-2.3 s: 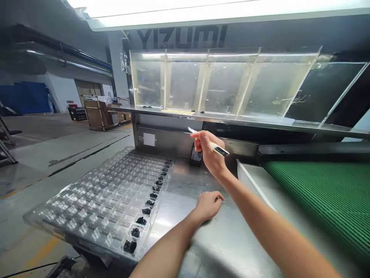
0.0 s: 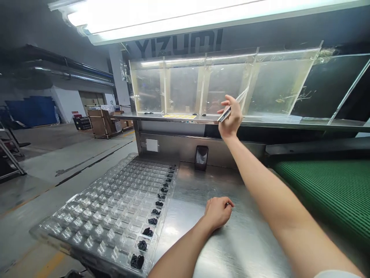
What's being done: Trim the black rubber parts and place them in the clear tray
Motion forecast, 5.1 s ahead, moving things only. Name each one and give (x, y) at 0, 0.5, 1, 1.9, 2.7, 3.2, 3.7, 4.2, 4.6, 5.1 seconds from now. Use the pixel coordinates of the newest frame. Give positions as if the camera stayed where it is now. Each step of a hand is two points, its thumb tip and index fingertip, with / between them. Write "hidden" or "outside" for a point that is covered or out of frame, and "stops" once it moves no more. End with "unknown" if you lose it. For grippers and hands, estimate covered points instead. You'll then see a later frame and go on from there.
cream-handled trimming knife: (232, 107) (236, 158) (231, 181) (224, 187) (216, 186) (216, 189) stops
right hand: (228, 109)/(225, 98) (230, 162)/(224, 150) (227, 189)/(222, 178) (224, 190)/(224, 178) (223, 190)/(215, 190) (222, 191)/(216, 191) stops

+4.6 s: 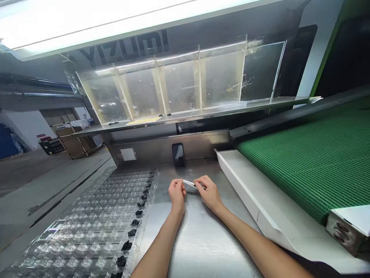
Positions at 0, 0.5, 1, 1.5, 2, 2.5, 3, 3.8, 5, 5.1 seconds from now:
cream-handled trimming knife: (192, 185) (191, 184) (201, 177) (203, 172) (205, 173) (212, 183) (216, 180) (216, 185) (217, 185) (218, 183)
left hand: (183, 178)/(181, 184) (181, 178)/(181, 185) (174, 175)/(175, 181) (176, 175)/(177, 179) (182, 179)/(181, 179) (185, 180)/(184, 180) (188, 183)/(189, 182) (191, 185)/(192, 185) stops
right hand: (196, 182)/(193, 184) (197, 182)/(193, 185) (202, 178)/(200, 176) (206, 177)/(201, 175) (207, 176)/(204, 174) (207, 177)/(209, 175) (211, 178)/(215, 177) (213, 176)/(216, 176) stops

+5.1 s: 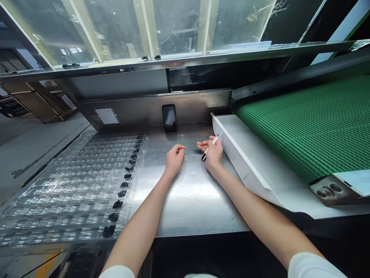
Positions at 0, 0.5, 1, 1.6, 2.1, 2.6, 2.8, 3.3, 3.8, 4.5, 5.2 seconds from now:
cream-handled trimming knife: (211, 147) (209, 149) (208, 149) (205, 148) (195, 143) (192, 148) (190, 149) (184, 153) (182, 155) (182, 156) (180, 158)
left hand: (183, 150)/(186, 149) (183, 150)/(186, 150) (183, 150)/(186, 150) (183, 150)/(186, 150) (184, 150)/(186, 151) (185, 149)/(186, 150) (182, 142)/(184, 142) (179, 139)/(180, 137) (178, 139)/(179, 138) (176, 138)/(178, 137) (184, 134)/(185, 133)
right hand: (208, 140)/(211, 138) (207, 142)/(210, 141) (207, 143)/(210, 141) (201, 142)/(204, 140) (190, 143)/(188, 141) (186, 146)/(183, 143) (185, 147)/(182, 145) (179, 153)/(177, 152) (176, 156)/(174, 154) (176, 156)/(174, 155) (181, 159)/(181, 157)

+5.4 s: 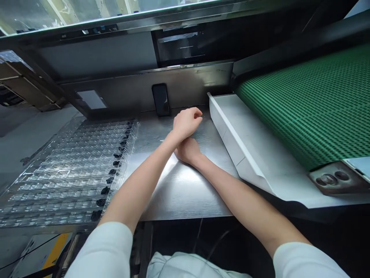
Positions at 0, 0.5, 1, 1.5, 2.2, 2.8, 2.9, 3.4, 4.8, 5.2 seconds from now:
cream-handled trimming knife: (163, 141) (170, 142) (172, 143) stops
left hand: (199, 119)/(202, 117) (213, 122)/(213, 124) (216, 123)/(218, 125) (215, 123)/(215, 122) (217, 128)/(219, 129) outside outside outside (301, 203)/(292, 205) (299, 203)/(291, 205)

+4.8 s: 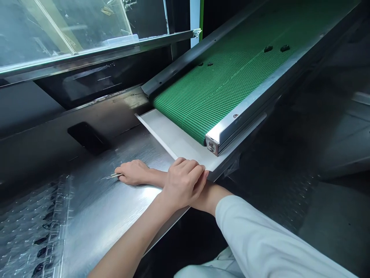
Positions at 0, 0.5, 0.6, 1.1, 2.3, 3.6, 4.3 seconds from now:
left hand: (205, 171)/(204, 175) (205, 172)/(204, 175) (205, 172)/(203, 176) (206, 173)/(205, 174) (203, 171)/(203, 175) (205, 170)/(201, 175) (211, 174)/(194, 181)

